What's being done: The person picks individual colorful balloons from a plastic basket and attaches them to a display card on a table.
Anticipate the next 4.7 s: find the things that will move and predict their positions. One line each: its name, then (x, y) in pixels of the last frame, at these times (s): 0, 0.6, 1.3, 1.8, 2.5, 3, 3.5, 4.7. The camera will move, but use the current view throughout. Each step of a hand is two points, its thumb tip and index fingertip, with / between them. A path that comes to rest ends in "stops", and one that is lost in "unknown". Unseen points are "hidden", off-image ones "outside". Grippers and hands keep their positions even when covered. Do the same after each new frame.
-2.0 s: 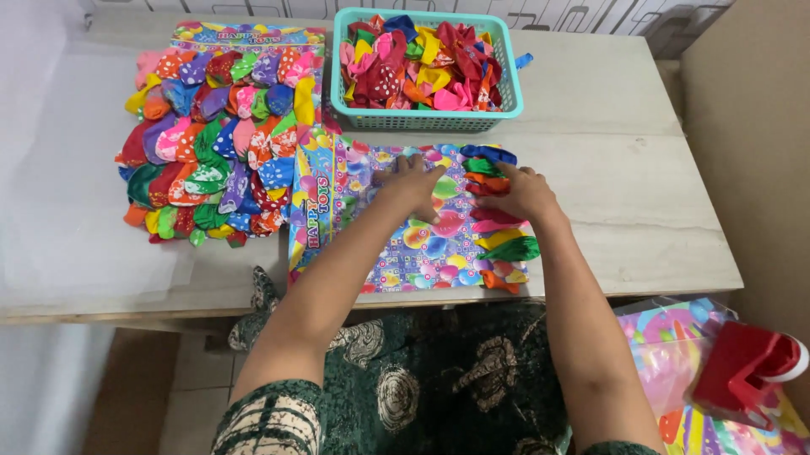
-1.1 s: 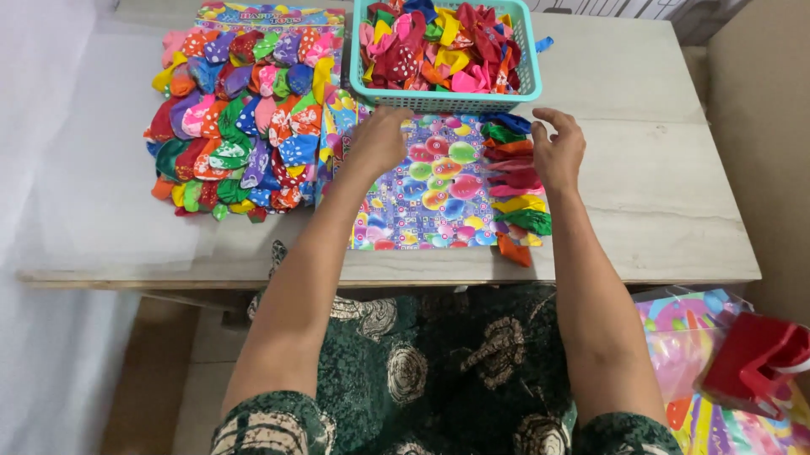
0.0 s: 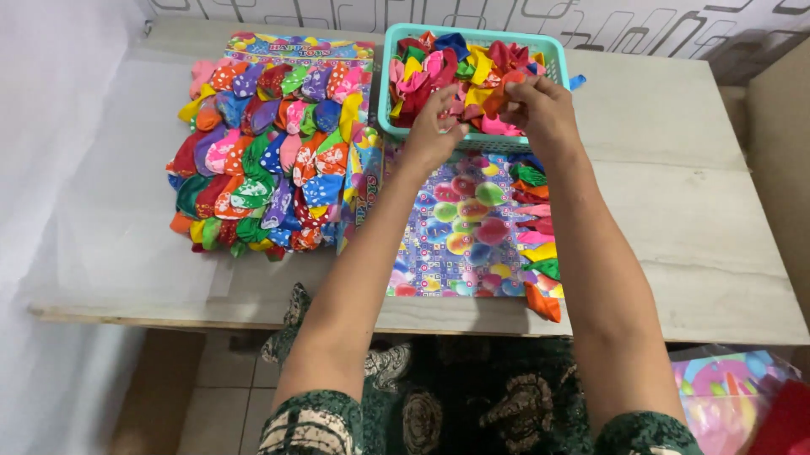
orange balloon: (506, 91) (516, 185) (511, 245) (512, 268) (528, 286) (530, 292) (511, 276) (515, 289)
left hand: (467, 126)/(458, 86) (478, 176)/(478, 176) (493, 245)/(488, 234) (498, 245)/(489, 235) (469, 295)/(468, 273) (470, 287)/(479, 271) (468, 276)/(474, 265) (468, 274)/(475, 257)
right hand: (509, 87)/(511, 94) (532, 184)/(537, 177) (495, 265)/(498, 230) (499, 262)/(503, 235) (492, 276)/(496, 270) (489, 270)/(489, 266) (488, 277)/(484, 269) (481, 274)/(484, 255)

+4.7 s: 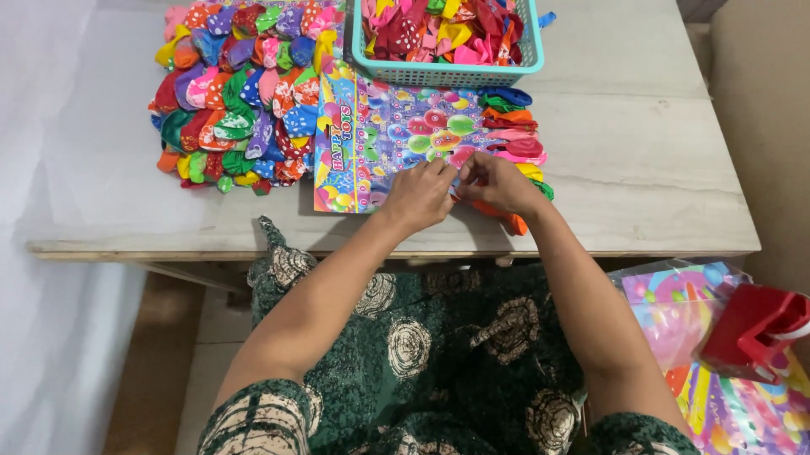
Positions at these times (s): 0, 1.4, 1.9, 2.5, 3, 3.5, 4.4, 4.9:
orange balloon: (489, 207) (479, 189) stops
yellow balloon: hidden (454, 29) (470, 38) (486, 164) (482, 164) hidden hidden hidden
left hand: (445, 196)/(450, 179) (418, 101)/(433, 78) (447, 100)/(430, 51) (447, 164)/(453, 151) (464, 164)/(459, 147) (439, 225)/(446, 173) (437, 184)/(440, 182) (436, 189)/(439, 176)
right hand: (458, 197)/(460, 180) (454, 44)/(456, 40) outside/(489, 20) (501, 147)/(509, 158) (464, 174)/(466, 153) (458, 185)/(459, 179) (456, 189)/(457, 183) (454, 188)/(455, 186)

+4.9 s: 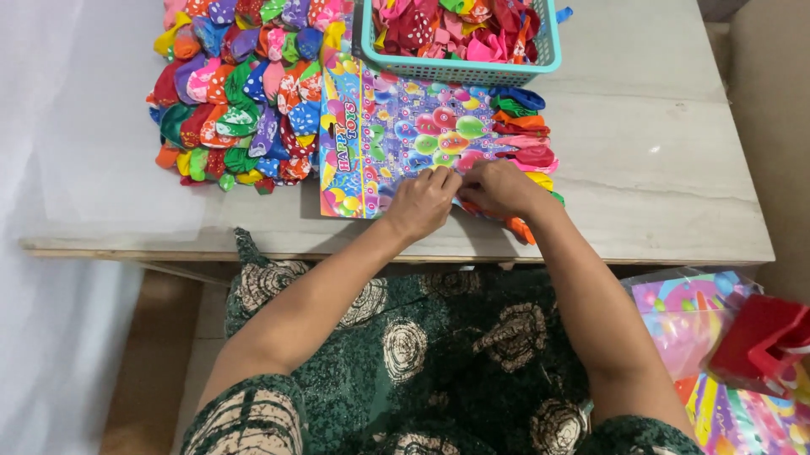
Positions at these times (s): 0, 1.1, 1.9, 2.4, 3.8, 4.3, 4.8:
pink balloon: hidden hidden (483, 48) (483, 48) (497, 140) (503, 142) (498, 159)
left hand: (445, 196)/(449, 183) (445, 199)/(449, 181) (441, 222)/(435, 193) (426, 113)/(429, 91) (466, 123)/(468, 112) (460, 147)/(464, 129) (463, 171)/(474, 146)
right hand: (463, 195)/(465, 192) (463, 199)/(462, 194) (504, 172)/(495, 166) (499, 69)/(493, 61) (486, 133)/(486, 123) (527, 143)/(526, 122) (524, 149)/(522, 135)

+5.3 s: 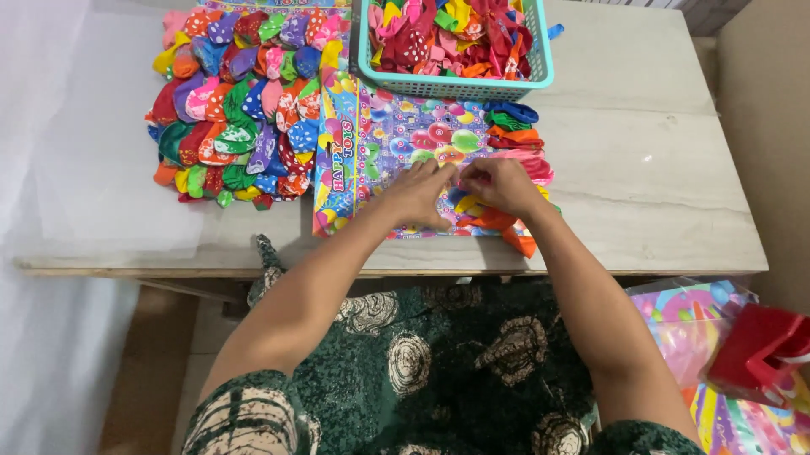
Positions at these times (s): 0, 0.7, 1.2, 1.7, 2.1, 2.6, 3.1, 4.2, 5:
light green dotted balloon: hidden hidden hidden hidden hidden hidden hidden (446, 20) (498, 28)
left hand: (447, 230)/(453, 187) (440, 214)/(444, 210) (440, 206)/(442, 204) (439, 206)/(443, 201) (445, 203)/(447, 200) (446, 202)/(446, 198) (447, 220)/(447, 195) (449, 66)/(454, 42) outside
right hand: (465, 187)/(463, 179) (452, 191)/(454, 186) (454, 193)/(456, 190) (454, 200)/(454, 193) (456, 197)/(458, 194) (453, 197)/(453, 187) (471, 202)/(463, 185) (501, 52)/(488, 45) (483, 52)/(488, 18)

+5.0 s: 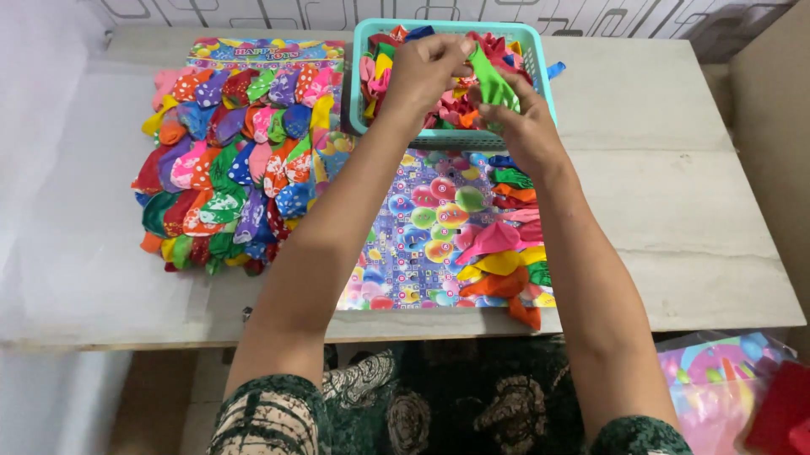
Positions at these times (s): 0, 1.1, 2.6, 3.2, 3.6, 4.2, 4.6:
printed balloon display card: (424, 229) (424, 229) (428, 226) (417, 214) stops
light green dotted balloon: (494, 83) (471, 222) (463, 239) (468, 237) (462, 238) stops
left hand: (469, 45)/(471, 44) (456, 229)/(450, 216) (337, 171)/(336, 174) (324, 163)/(321, 166) stops
right hand: (479, 110)/(483, 73) (477, 224)/(470, 218) (457, 242)/(457, 237) (456, 245)/(461, 240) (457, 246)/(463, 239) (453, 252)/(449, 247) (459, 251)/(446, 248)

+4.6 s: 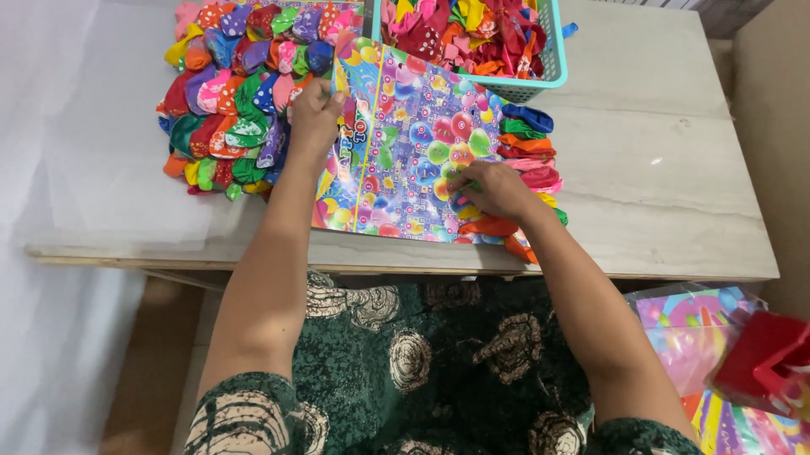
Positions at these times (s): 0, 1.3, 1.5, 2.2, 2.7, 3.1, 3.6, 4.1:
printed balloon display card: (425, 152) (417, 171) stops
light green dotted balloon: (471, 186) (489, 179) stops
bunch of assorted balloons: (463, 37) (463, 37) (463, 37) (463, 37) (461, 24) (462, 30) (480, 6) (469, 30)
left hand: (340, 93)/(338, 99) (409, 151)/(431, 126) (409, 151)/(430, 129) (401, 153)/(425, 134) (446, 62)/(443, 52) (427, 81)/(431, 51) (440, 4)/outside (422, 48)/(408, 0)
right hand: (466, 192)/(453, 189) (507, 130)/(501, 123) (503, 79)/(497, 71) (509, 52)/(509, 53) (443, 76)/(445, 65) (460, 72)/(463, 61) outside (524, 41)/(524, 19)

